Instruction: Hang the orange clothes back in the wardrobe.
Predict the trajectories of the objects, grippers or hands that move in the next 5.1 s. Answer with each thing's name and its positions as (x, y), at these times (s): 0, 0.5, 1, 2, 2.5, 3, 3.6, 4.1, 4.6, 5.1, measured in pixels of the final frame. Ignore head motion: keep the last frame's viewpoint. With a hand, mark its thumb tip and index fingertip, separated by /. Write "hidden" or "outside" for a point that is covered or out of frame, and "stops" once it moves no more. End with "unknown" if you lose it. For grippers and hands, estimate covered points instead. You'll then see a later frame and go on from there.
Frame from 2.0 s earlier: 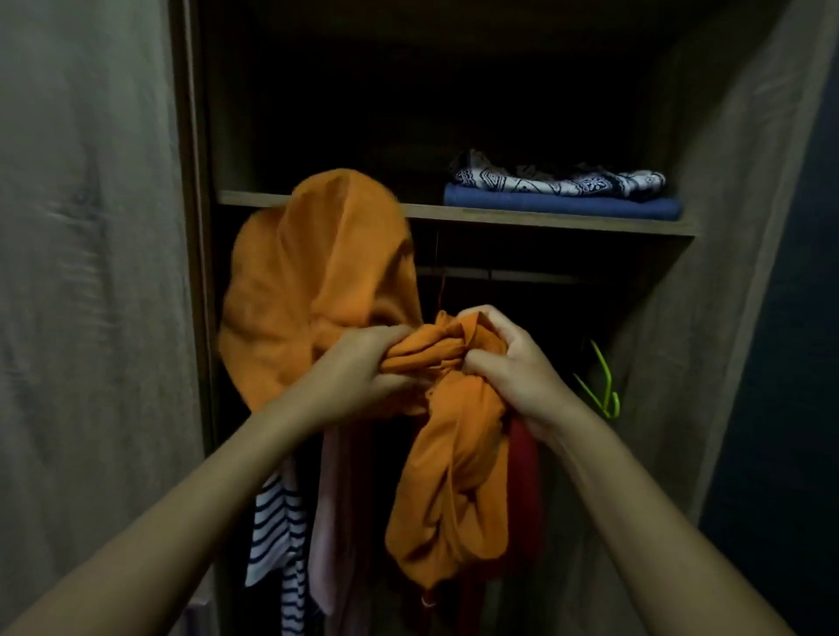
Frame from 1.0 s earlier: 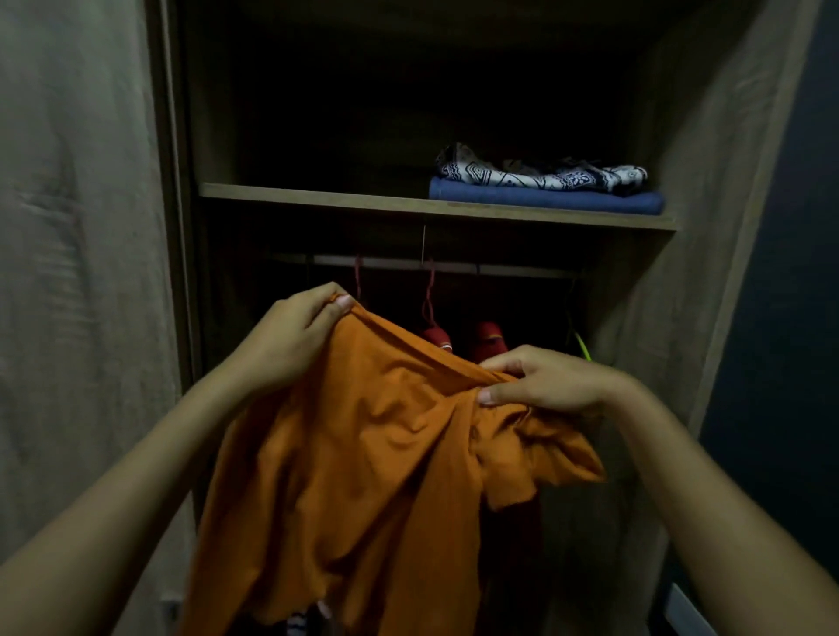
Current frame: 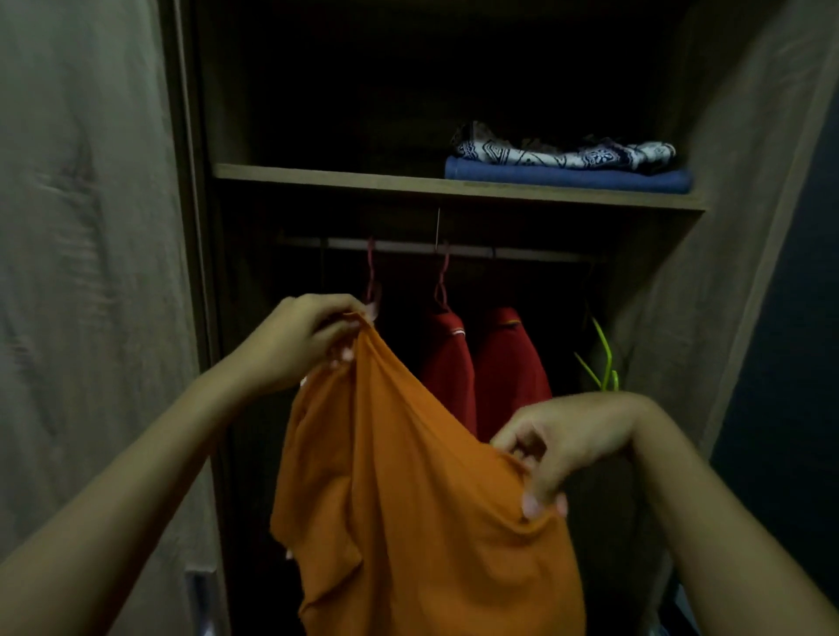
orange long-sleeved shirt: (419, 505) (370, 515) (427, 466) (408, 474) (394, 551) (380, 628) outside outside outside outside
lime green plastic hanger: (602, 358) (602, 358) (602, 358) hidden hidden (632, 474) outside outside outside outside
left hand: (353, 319)/(376, 322) (383, 338)/(409, 324) (340, 444)/(341, 435) (406, 321)/(409, 333) unknown
right hand: (522, 507)/(484, 503) (400, 364)/(394, 370) (471, 300)/(468, 307) (580, 338)/(603, 313) unknown

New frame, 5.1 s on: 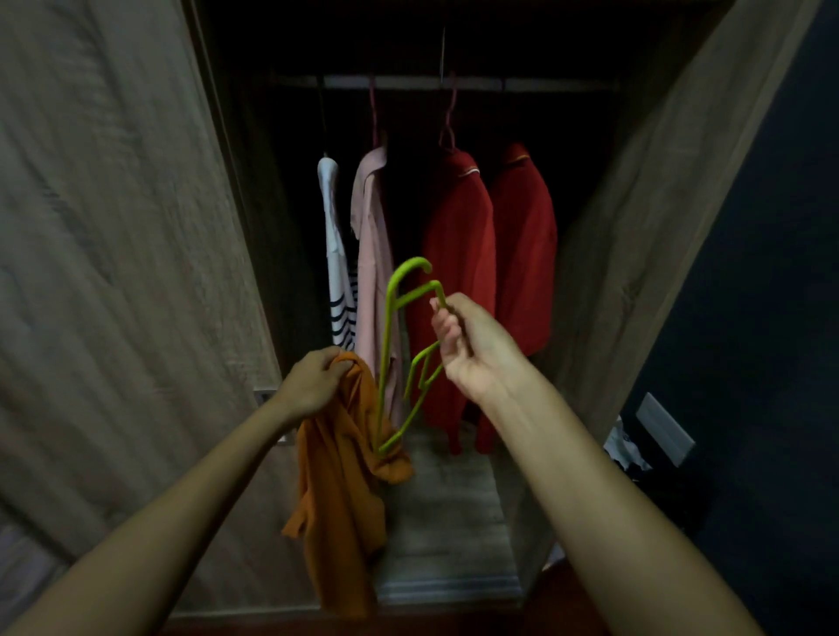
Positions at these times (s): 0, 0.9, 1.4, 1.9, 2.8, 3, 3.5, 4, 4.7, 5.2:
orange long-sleeved shirt: (343, 479) (377, 480) (372, 472) (364, 454) (408, 458) (407, 469) (423, 480) (527, 444) (615, 263) (576, 238)
lime green plastic hanger: (409, 357) (386, 325) (375, 331) (411, 343) (457, 331) (457, 340) (459, 337) (585, 274) (635, 121) (594, 66)
left hand: (348, 357)/(351, 375) (374, 373)/(385, 384) (380, 357)/(378, 366) (339, 350)/(353, 360) (404, 368)/(396, 385) (409, 379)/(398, 402) (424, 393)/(420, 406) (494, 332)/(499, 306) (557, 218)/(567, 185) (525, 212)/(519, 207)
right hand: (438, 300)/(434, 302) (417, 310)/(403, 315) (363, 330)/(369, 334) (405, 360)/(416, 327) (410, 342)/(417, 341) (411, 361)/(423, 359) (428, 363)/(444, 357) (574, 337)/(590, 293) (635, 216)/(614, 186) (588, 122)/(577, 125)

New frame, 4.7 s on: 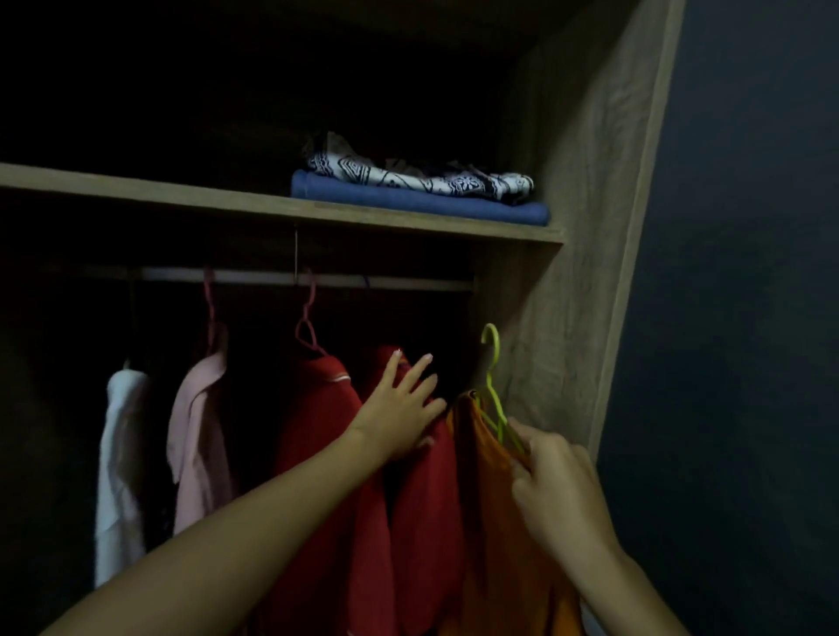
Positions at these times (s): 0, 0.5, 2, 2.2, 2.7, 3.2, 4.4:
orange long-sleeved shirt: (505, 544) (454, 479) outside outside outside outside hidden
lime green plastic hanger: (494, 404) (443, 302) (245, 447) hidden hidden hidden hidden
wooden sliding wardrobe door: hidden hidden hidden hidden outside outside (352, 560)
left hand: (433, 434)/(440, 391) (394, 430)/(389, 416) outside outside outside outside/(14, 588) (525, 571)/(534, 509)
right hand: (516, 460)/(487, 419) (452, 332)/(440, 334) outside outside outside outside outside

